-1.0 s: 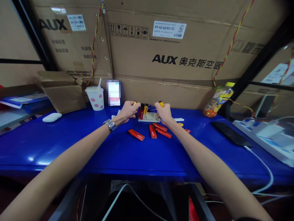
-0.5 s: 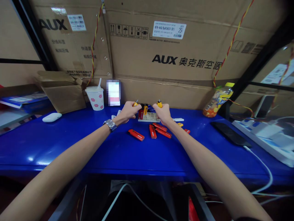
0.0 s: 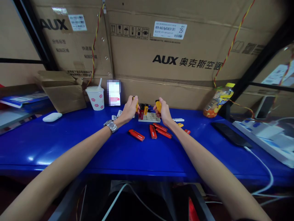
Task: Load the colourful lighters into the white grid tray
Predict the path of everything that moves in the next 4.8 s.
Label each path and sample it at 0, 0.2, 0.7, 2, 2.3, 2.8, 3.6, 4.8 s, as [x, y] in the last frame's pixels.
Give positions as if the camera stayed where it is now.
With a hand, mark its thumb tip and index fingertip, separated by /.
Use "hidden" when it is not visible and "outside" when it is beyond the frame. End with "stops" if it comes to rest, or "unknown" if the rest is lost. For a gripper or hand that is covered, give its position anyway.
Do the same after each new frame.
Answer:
yellow lighter: [136, 105] [142, 108] [149, 111] [144, 112] hidden hidden hidden hidden
yellow lighter: [158, 106] [156, 106] [155, 108] [148, 112] stops
yellow lighter: [181, 125] [181, 125] [181, 125] [181, 125] [181, 125] [181, 125] [173, 119] [167, 103]
white lighter: hidden hidden hidden hidden hidden [130, 116] [130, 116] [134, 99]
left hand: [138, 96]/[138, 102] [143, 102]/[142, 104] [150, 108]/[151, 106] [143, 107]/[148, 107] [143, 108]/[147, 106] [129, 105]/[132, 108] [128, 112]/[130, 114] [139, 100]/[136, 101]
right hand: [158, 97]/[154, 108] [155, 98]/[152, 105] [155, 102]/[157, 107] [149, 111]/[148, 110] [149, 114]/[147, 105] [161, 116]/[154, 111] [170, 118]/[172, 119] [159, 101]/[168, 108]

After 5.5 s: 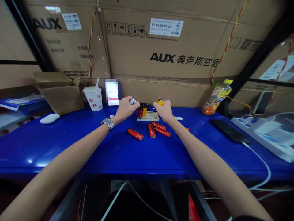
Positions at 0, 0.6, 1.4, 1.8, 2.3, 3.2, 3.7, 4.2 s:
yellow lighter: [160, 103] [157, 104] [146, 112] [148, 112] [148, 110] [146, 112] stops
white lighter: [133, 101] [133, 102] [132, 101] [134, 102] [134, 103] [142, 106] [153, 105] [149, 108]
white lighter: [117, 114] [117, 114] [117, 114] [117, 114] [117, 114] [117, 114] [118, 116] [123, 112]
left hand: [138, 102]/[132, 106] [139, 105]/[132, 106] [137, 103]/[132, 106] [137, 104]/[133, 107] [137, 104]/[133, 107] [144, 110]/[141, 109] [121, 107]/[119, 108] [123, 114]/[121, 115]
right hand: [154, 103]/[159, 108] [149, 106]/[156, 109] [143, 110]/[147, 107] [143, 110]/[148, 109] [148, 104]/[153, 104] [142, 104]/[145, 105] [155, 102]/[157, 102] [151, 107]/[147, 103]

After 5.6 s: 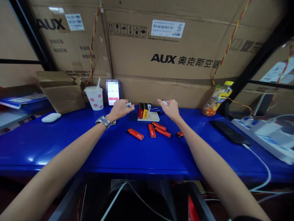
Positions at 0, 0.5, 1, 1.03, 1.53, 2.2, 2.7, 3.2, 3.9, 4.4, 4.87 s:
white lighter: [129, 104] [129, 103] [130, 103] [129, 103] [130, 105] [131, 104] [142, 103] [152, 111] [150, 109] stops
white lighter: [165, 103] [164, 102] [160, 103] [160, 103] [152, 108] [150, 109] hidden hidden hidden hidden hidden
white lighter: [114, 123] [114, 123] [114, 123] [114, 123] [114, 123] [114, 123] [114, 123] [114, 122] [133, 107] [131, 104] [131, 104]
white lighter: [178, 119] [178, 119] [178, 119] [178, 119] [178, 119] [178, 119] [178, 119] [178, 119] [178, 121] [169, 113] [157, 103]
left hand: [133, 105]/[127, 109] [132, 106]/[128, 108] [129, 107]/[128, 105] [129, 107]/[128, 105] [130, 107]/[129, 106] [132, 106]/[132, 103] [143, 106]/[143, 102] [121, 116]/[117, 117] [135, 110]/[133, 110] [136, 103]/[129, 112] [137, 103]/[130, 110]

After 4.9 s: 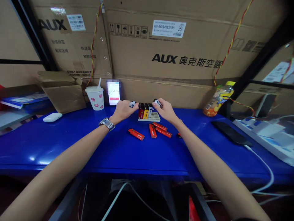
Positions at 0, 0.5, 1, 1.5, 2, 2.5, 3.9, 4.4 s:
white lighter: [132, 104] [133, 104] [133, 104] [134, 104] [134, 104] [145, 107] [151, 114] [151, 114]
white lighter: [158, 104] [161, 105] [162, 105] [155, 109] [151, 112] hidden hidden hidden
red lighter: [136, 134] [136, 134] [136, 134] [136, 134] [136, 134] [136, 134] [139, 119] [142, 107]
red lighter: [160, 126] [160, 126] [160, 126] [160, 126] [160, 126] [160, 126] [162, 127] [160, 102]
left hand: [138, 104]/[131, 111] [137, 105]/[131, 110] [137, 105]/[132, 109] [134, 106]/[132, 108] [135, 106]/[132, 108] [146, 114]/[144, 112] [141, 118]/[140, 116] [141, 100]/[143, 102]
right hand: [153, 103]/[156, 106] [160, 98]/[158, 108] [162, 98]/[156, 108] [154, 104]/[155, 107] [151, 107]/[153, 106] [146, 106]/[147, 106] [159, 126]/[162, 126] [160, 97]/[163, 99]

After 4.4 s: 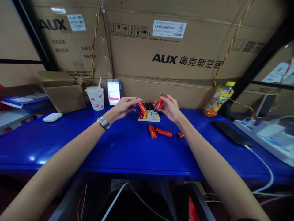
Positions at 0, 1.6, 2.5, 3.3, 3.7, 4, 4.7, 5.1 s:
red lighter: [142, 107] [137, 103] [136, 104] [146, 111] [160, 105] [155, 110] hidden hidden
red lighter: [153, 131] [153, 131] [153, 131] [153, 131] [153, 131] [152, 132] [149, 128] [149, 122]
red lighter: [160, 102] [164, 103] [156, 107] hidden hidden hidden hidden hidden
left hand: [141, 100]/[143, 102] [144, 106]/[137, 107] [144, 107]/[140, 110] [151, 116]/[147, 116] [154, 126]/[147, 122] [155, 130]/[150, 125] [153, 129]/[144, 126] [149, 125]/[145, 124]
right hand: [160, 97]/[163, 99] [160, 96]/[156, 106] [154, 108]/[154, 111] [146, 110]/[148, 110] [163, 100]/[165, 104] [155, 108]/[153, 107] [156, 133]/[163, 129] [168, 139]/[159, 133]

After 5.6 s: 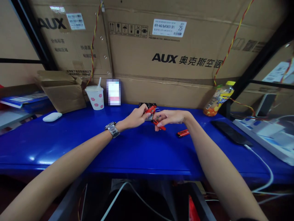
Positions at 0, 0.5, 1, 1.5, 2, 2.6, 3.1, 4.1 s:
red lighter: [151, 110] [141, 102] [138, 105] [139, 104] [139, 106] stops
red lighter: [160, 126] [163, 106] [165, 103] [164, 104] [163, 104] [163, 104] [163, 103] [155, 110]
left hand: [149, 114]/[147, 114] [143, 103]/[141, 107] [144, 105]/[135, 111] [144, 106]/[135, 111] [146, 104]/[135, 112] [145, 106]/[136, 111] [144, 108]/[137, 111] [143, 110]/[138, 112]
right hand: [158, 126]/[155, 123] [158, 97]/[161, 107] [158, 103]/[164, 107] [158, 105]/[164, 108] [156, 103]/[164, 109] [157, 105]/[164, 108] [163, 95]/[161, 105] [156, 106]/[156, 104]

